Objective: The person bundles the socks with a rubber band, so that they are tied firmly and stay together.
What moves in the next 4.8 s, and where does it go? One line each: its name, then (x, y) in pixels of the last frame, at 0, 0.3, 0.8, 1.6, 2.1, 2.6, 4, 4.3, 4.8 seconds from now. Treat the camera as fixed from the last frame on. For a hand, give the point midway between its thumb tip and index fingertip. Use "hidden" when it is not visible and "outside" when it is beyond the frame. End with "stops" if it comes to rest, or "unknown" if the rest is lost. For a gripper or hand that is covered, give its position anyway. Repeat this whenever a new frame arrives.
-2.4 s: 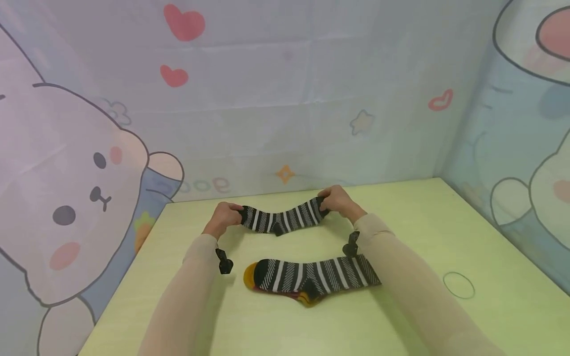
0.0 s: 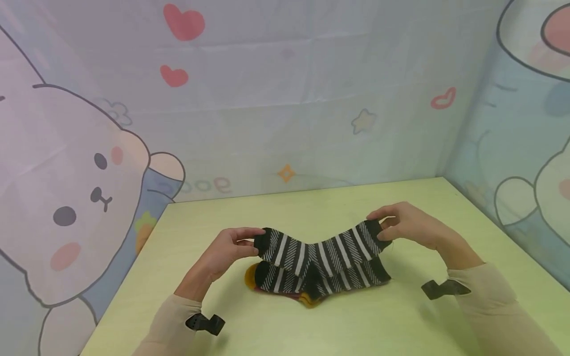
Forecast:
black and white striped sock: (318, 257) (320, 268) (318, 268) (317, 273) stops
left hand: (261, 238) (264, 246) (263, 248) (261, 255) (263, 261) (264, 263) (264, 267) stops
right hand: (364, 225) (367, 234) (363, 235) (363, 249) (364, 257) stops

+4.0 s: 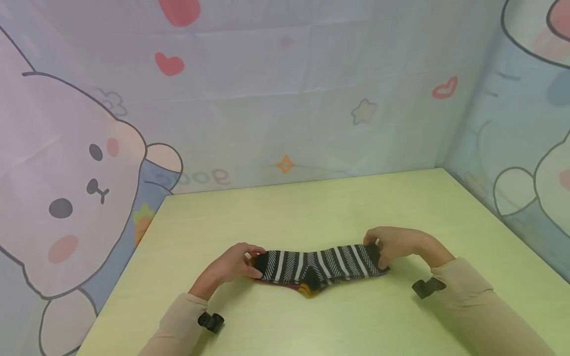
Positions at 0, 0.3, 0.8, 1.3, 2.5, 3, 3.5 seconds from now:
left hand: (263, 258) (264, 260) (263, 260) (264, 260) (319, 237) (351, 253) (356, 247)
right hand: (364, 252) (364, 253) (364, 253) (363, 253) (397, 234) (428, 245) unknown

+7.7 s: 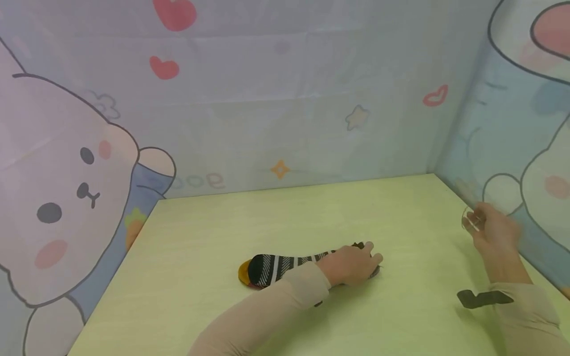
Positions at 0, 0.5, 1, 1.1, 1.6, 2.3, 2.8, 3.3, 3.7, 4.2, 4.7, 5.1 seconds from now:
black and white striped sock: (305, 261) (302, 262) (314, 280) stops
stack of socks with yellow toe and heel: (274, 277) (273, 275) (311, 289) stops
thin green rubber band: (470, 221) (479, 211) (443, 210) (437, 208) (374, 235) (343, 250) (337, 248) stops
left hand: (367, 260) (358, 260) (348, 252) (347, 251) (344, 251) (337, 248) (333, 244) (328, 242) (331, 254) (335, 250) (329, 262) (329, 262)
right hand: (464, 204) (468, 199) (435, 194) (424, 198) (364, 229) (335, 240) (330, 238) (332, 239) (332, 240) (332, 241) (333, 244) (333, 246)

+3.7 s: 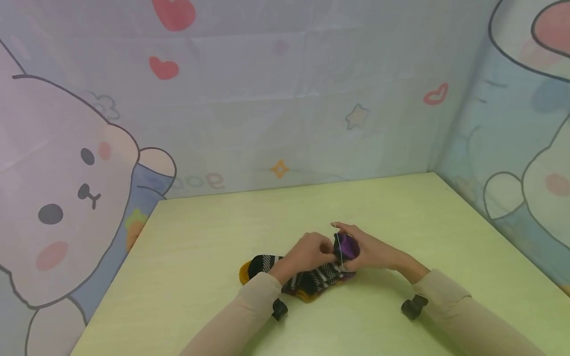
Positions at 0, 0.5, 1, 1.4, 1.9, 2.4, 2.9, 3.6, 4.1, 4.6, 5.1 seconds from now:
thin green rubber band: (340, 249) (340, 254) (338, 254) (339, 251) (340, 251) (344, 256) (349, 257) (353, 256) hidden hidden hidden
left hand: (331, 254) (336, 250) (329, 262) (330, 262) (331, 259) (335, 259) (339, 250) (345, 248) (340, 250) (340, 256) (344, 252)
right hand: (333, 240) (332, 241) (333, 244) (334, 245) (336, 245) (340, 245) (343, 235) (342, 232) (347, 245) (346, 259) (350, 261)

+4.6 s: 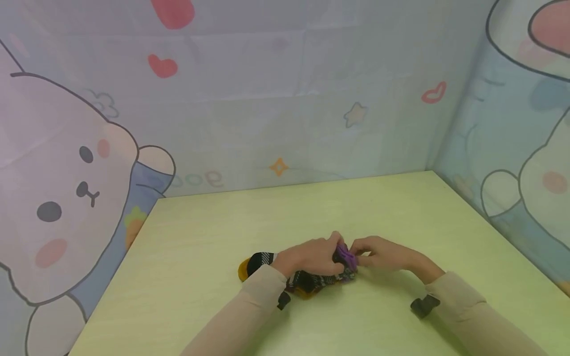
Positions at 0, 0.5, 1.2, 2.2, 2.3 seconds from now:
right hand: (344, 256) (348, 258) (352, 265) (373, 269) (379, 264)

